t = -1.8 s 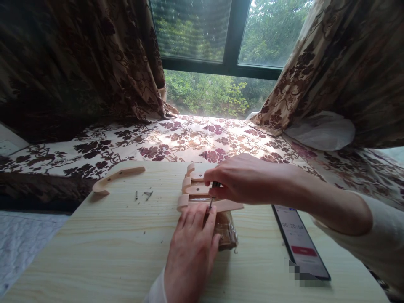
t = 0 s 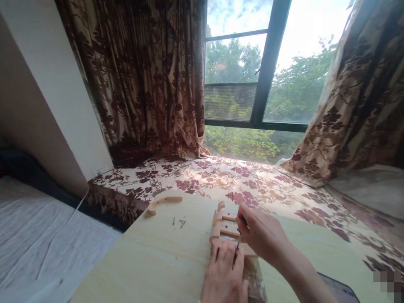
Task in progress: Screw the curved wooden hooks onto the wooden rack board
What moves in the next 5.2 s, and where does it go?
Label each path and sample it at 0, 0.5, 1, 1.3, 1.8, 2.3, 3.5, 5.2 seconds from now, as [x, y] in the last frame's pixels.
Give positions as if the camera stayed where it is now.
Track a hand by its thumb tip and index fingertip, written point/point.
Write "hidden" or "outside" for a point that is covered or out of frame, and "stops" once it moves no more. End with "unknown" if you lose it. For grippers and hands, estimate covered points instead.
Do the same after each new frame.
left hand: [247, 277]/[244, 251] [239, 256]/[242, 255] [244, 273]/[244, 250] [237, 272]/[244, 248] stops
right hand: [241, 217]/[242, 223] [241, 225]/[247, 231] [242, 218]/[244, 222] [241, 220]/[246, 226] [242, 222]/[246, 228] [243, 224]/[247, 228] [244, 222]/[247, 224] [242, 223]/[243, 225]

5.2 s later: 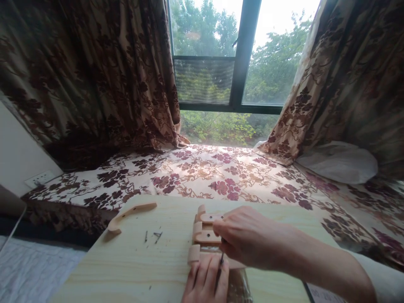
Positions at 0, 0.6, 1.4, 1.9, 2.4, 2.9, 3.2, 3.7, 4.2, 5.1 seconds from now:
right hand: [226, 243]/[227, 244] [230, 245]/[238, 253] [233, 241]/[240, 248] [228, 241]/[238, 251] [227, 246]/[233, 254] [226, 247]/[234, 255] [230, 247]/[235, 254] [227, 246]/[234, 254] [229, 246]/[234, 255] [227, 241]/[234, 246]

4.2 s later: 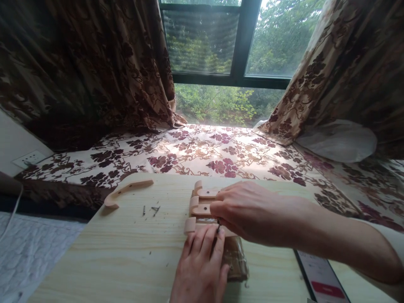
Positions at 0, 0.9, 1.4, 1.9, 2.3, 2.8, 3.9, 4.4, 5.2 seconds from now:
right hand: [224, 218]/[228, 226] [222, 213]/[229, 218] [223, 212]/[230, 215] [221, 210]/[228, 214] [222, 208]/[228, 214] [222, 208]/[227, 214] [223, 208]/[229, 213] [220, 207]/[227, 212] [223, 218]/[230, 225]

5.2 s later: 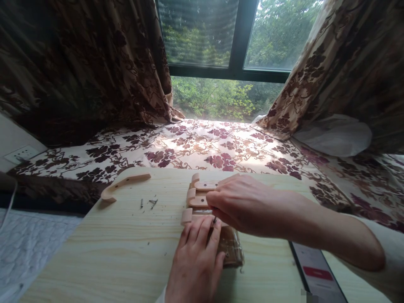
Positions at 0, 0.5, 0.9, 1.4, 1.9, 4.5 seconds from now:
small black-handled screwdriver: [215, 217] [215, 219] [214, 219] [219, 207] [218, 205] [214, 215]
left hand: [216, 248]/[222, 225] [203, 255]/[210, 239] [212, 253]/[218, 229] [221, 255]/[221, 224] [218, 254]/[220, 224] unknown
right hand: [219, 208]/[226, 214] [215, 205]/[222, 209] [212, 203]/[218, 207] [216, 210]/[224, 212] [218, 209]/[222, 209] [220, 210]/[221, 216]

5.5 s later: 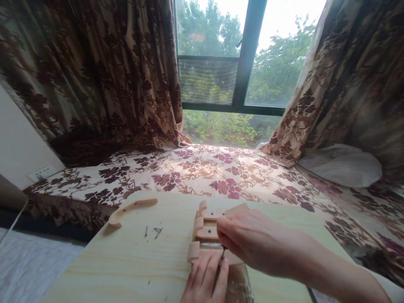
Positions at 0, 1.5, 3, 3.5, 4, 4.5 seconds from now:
small black-handled screwdriver: [225, 247] [227, 246] [224, 246] [223, 257] [224, 247] [226, 244]
left hand: [218, 279]/[225, 263] [226, 296]/[230, 261] [224, 291]/[227, 261] [227, 291]/[228, 262] [236, 302]/[230, 264] outside/[229, 265]
right hand: [227, 239]/[231, 247] [229, 236]/[236, 241] [221, 227]/[224, 231] [221, 225]/[222, 232] [221, 226]/[221, 228] [223, 228]/[226, 231]

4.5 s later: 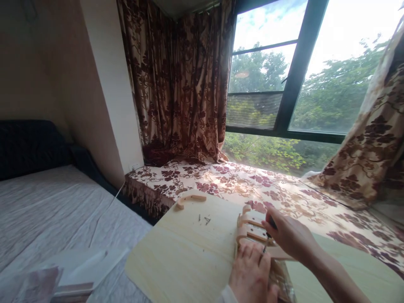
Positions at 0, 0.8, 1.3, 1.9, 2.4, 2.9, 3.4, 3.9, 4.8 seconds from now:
small black-handled screwdriver: [269, 234] [271, 227] [273, 226] [271, 225] [271, 222] [274, 221] [274, 223] [273, 222] [273, 226]
left hand: [282, 292]/[270, 256] [264, 266]/[269, 252] [264, 272]/[270, 248] [268, 269]/[272, 247] [268, 271]/[272, 247] [264, 267]/[271, 248] stops
right hand: [267, 222]/[269, 225] [269, 225]/[272, 229] [275, 224]/[279, 229] [277, 224]/[279, 228] [273, 222]/[277, 226] [275, 222]/[278, 227] [276, 223]/[280, 228] [275, 222]/[275, 224] [274, 221]/[277, 225]

